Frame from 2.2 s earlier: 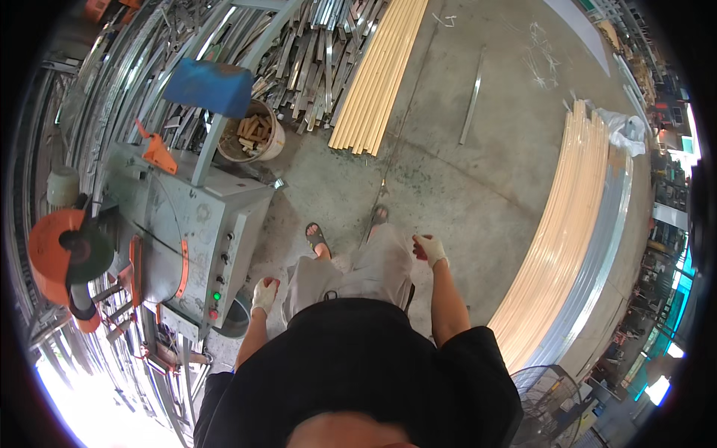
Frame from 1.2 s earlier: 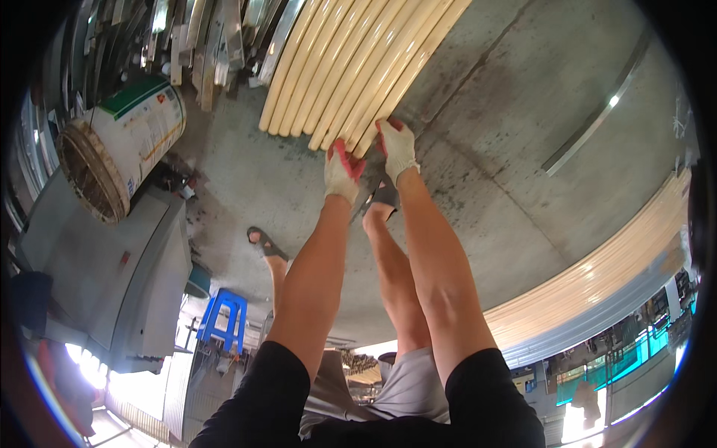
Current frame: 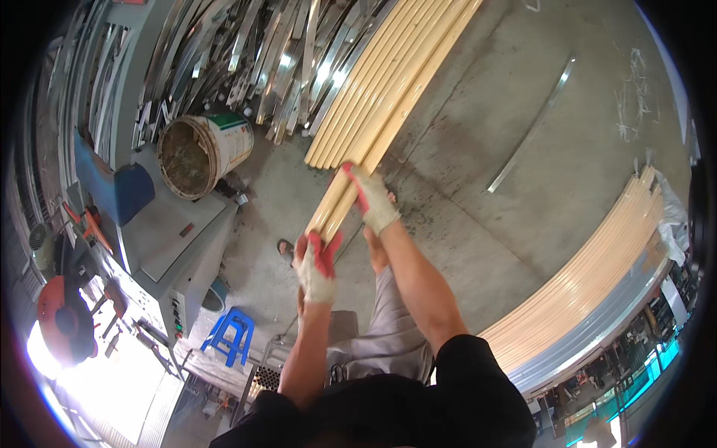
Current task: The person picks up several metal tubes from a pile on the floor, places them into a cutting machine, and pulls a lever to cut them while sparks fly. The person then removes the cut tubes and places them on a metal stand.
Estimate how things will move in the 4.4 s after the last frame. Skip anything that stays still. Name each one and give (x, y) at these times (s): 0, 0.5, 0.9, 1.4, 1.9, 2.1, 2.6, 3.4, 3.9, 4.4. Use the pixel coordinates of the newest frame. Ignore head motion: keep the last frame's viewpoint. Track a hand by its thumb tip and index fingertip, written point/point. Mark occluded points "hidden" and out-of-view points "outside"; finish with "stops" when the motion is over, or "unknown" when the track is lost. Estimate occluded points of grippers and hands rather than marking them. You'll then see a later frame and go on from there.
bunch of beige metal tubes: (392, 106) (435, 83) (505, 157) hidden outside outside (155, 370) (130, 316) (143, 265) (140, 258)
left hand: (310, 235)/(316, 230) (298, 275)/(299, 270) (260, 328)/(248, 314) unknown
right hand: (347, 166)/(343, 164) (420, 59)/(412, 62) (322, 213)/(323, 196) outside (260, 412)/(243, 414) (250, 397)/(236, 388) (134, 257)/(138, 242) (104, 245)/(113, 236) (106, 212)/(117, 200) (99, 239)/(110, 234)

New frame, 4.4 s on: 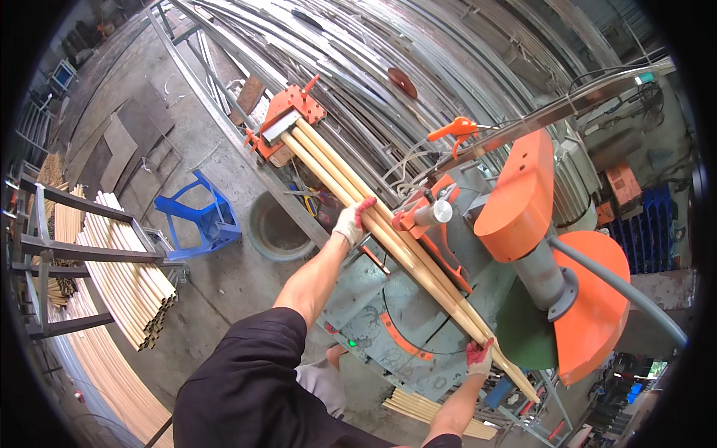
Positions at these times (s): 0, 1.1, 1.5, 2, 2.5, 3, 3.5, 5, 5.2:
bunch of beige metal tubes: (420, 267) (425, 275) (420, 270) (423, 271) outside stops
orange saw head with grey lever: (566, 274) (566, 274) (566, 274) (566, 274) (575, 277) (529, 389) (503, 412) (493, 404) (493, 400)
left hand: (372, 199)/(372, 198) (354, 171)/(351, 170) (350, 172)/(346, 172) (351, 174)/(344, 175) (247, 196)/(247, 205) (224, 312)/(221, 315) outside outside outside
right hand: (495, 339)/(484, 336) (354, 360)/(353, 369) (367, 367)/(369, 365) (409, 399)/(406, 400) unknown

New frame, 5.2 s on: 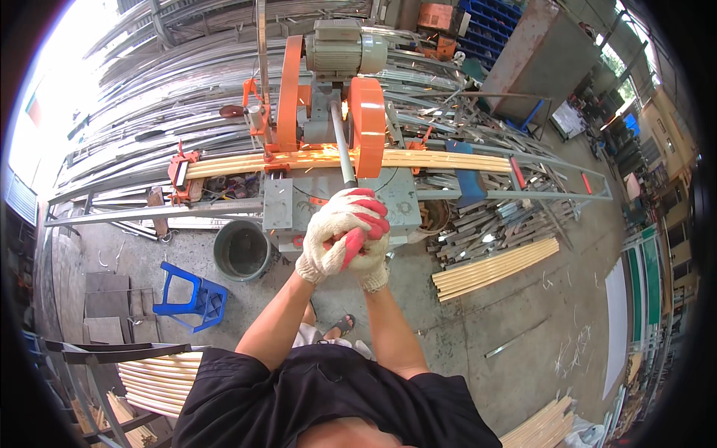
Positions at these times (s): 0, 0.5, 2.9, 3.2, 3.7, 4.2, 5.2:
bunch of shorter beige metal tubes: hidden hidden (267, 165) (275, 169) (268, 168) (215, 229) (243, 340)
orange saw head with grey lever: (347, 123) (347, 125) (345, 71) stops
left hand: (364, 238)/(372, 234) (361, 246)/(371, 242) (234, 179)/(234, 158) (242, 173)/(251, 157) (239, 173)/(244, 160) (174, 247)/(172, 227) (254, 354)/(242, 356)
right hand: (334, 243)/(340, 220) (332, 252)/(338, 230) outside (345, 251)/(355, 257) (346, 251)/(358, 259) (348, 282)/(356, 286) (365, 287)/(368, 289)

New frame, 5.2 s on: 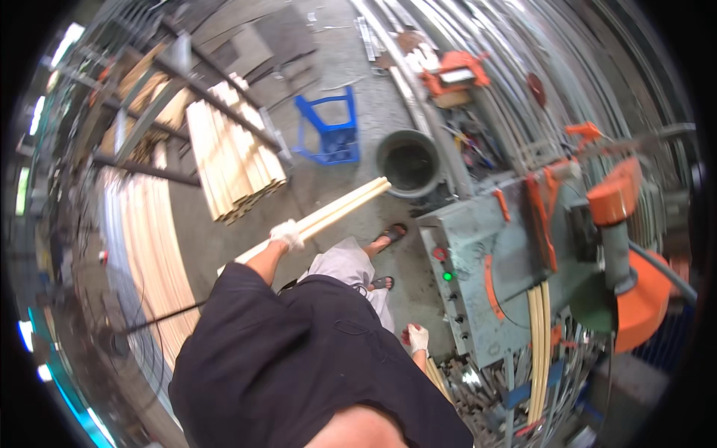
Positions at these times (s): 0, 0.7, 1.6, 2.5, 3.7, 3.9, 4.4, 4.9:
bunch of beige metal tubes: (540, 353) (540, 353) (540, 353) (547, 352) (519, 189) (513, 176) (507, 167) (510, 175)
bunch of shorter beige metal tubes: (308, 225) (225, 191) (250, 148) hidden hidden hidden hidden hidden
left hand: (299, 244)/(292, 230) (236, 214)/(225, 215) (260, 152)/(262, 152) (533, 305)/(552, 301) (476, 141)/(492, 134) (471, 130)/(487, 121) (466, 118)/(485, 112) (481, 148)/(500, 140)
right hand: (410, 323)/(408, 325) (381, 273)/(381, 275) (357, 279)/(358, 286) (369, 360)/(367, 357) (381, 303)/(378, 307) (379, 303)/(377, 307) (425, 304)/(420, 308) (442, 309)/(441, 317)

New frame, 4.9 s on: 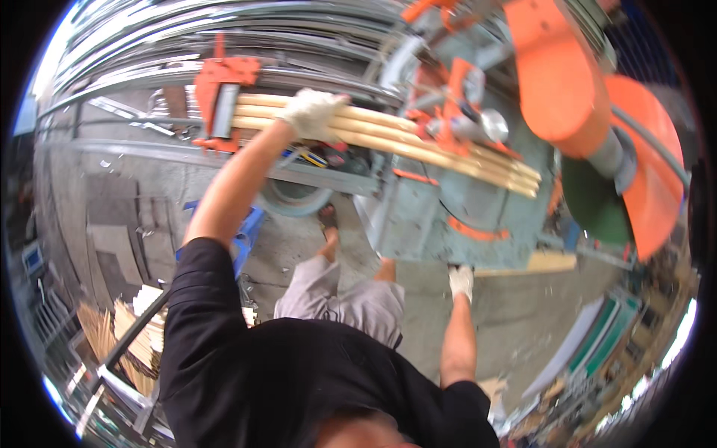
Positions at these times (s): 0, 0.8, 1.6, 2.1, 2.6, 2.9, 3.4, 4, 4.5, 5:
bunch of beige metal tubes: (392, 136) (382, 135) (395, 134) (397, 130) (416, 131) stops
orange saw head with grey lever: (614, 140) (614, 140) (614, 140) (614, 140) (633, 195) (597, 213) (568, 194) (562, 198) stops
left hand: (335, 140)/(341, 102) (325, 136)/(335, 102) (316, 131)/(330, 100) (300, 126)/(310, 91) (292, 305)/(274, 290) (382, 333)/(381, 317) (527, 425)/(546, 419) (524, 423)/(544, 414) stops

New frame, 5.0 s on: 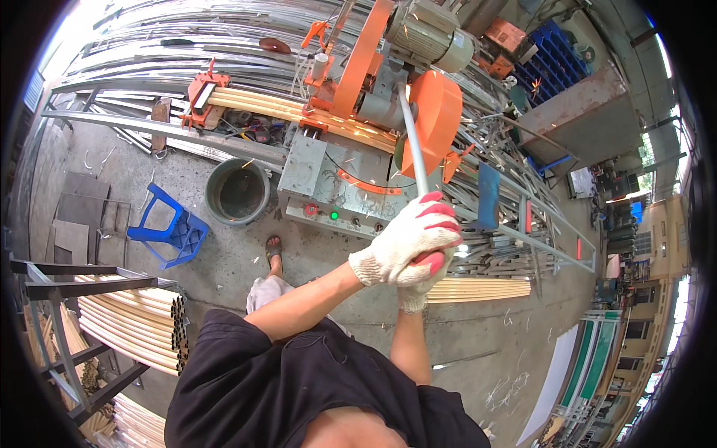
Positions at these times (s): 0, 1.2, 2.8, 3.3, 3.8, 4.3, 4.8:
bunch of beige metal tubes: (315, 116) (315, 116) (315, 116) (315, 116) (315, 116) (298, 121) (291, 128)
orange saw head with grey lever: (413, 120) (409, 122) hidden hidden (421, 71) (444, 76) (444, 76)
small beige tube stubs: hidden hidden (404, 148) (450, 187) hidden hidden hidden
left hand: (436, 266)/(458, 243) (420, 280)/(438, 256) unknown
right hand: (418, 255)/(436, 231) (393, 269)/(416, 246) (409, 161)/(413, 132) (450, 193)/(455, 185) (422, 206)/(422, 211) (356, 231)/(362, 240) (340, 251)/(349, 257)

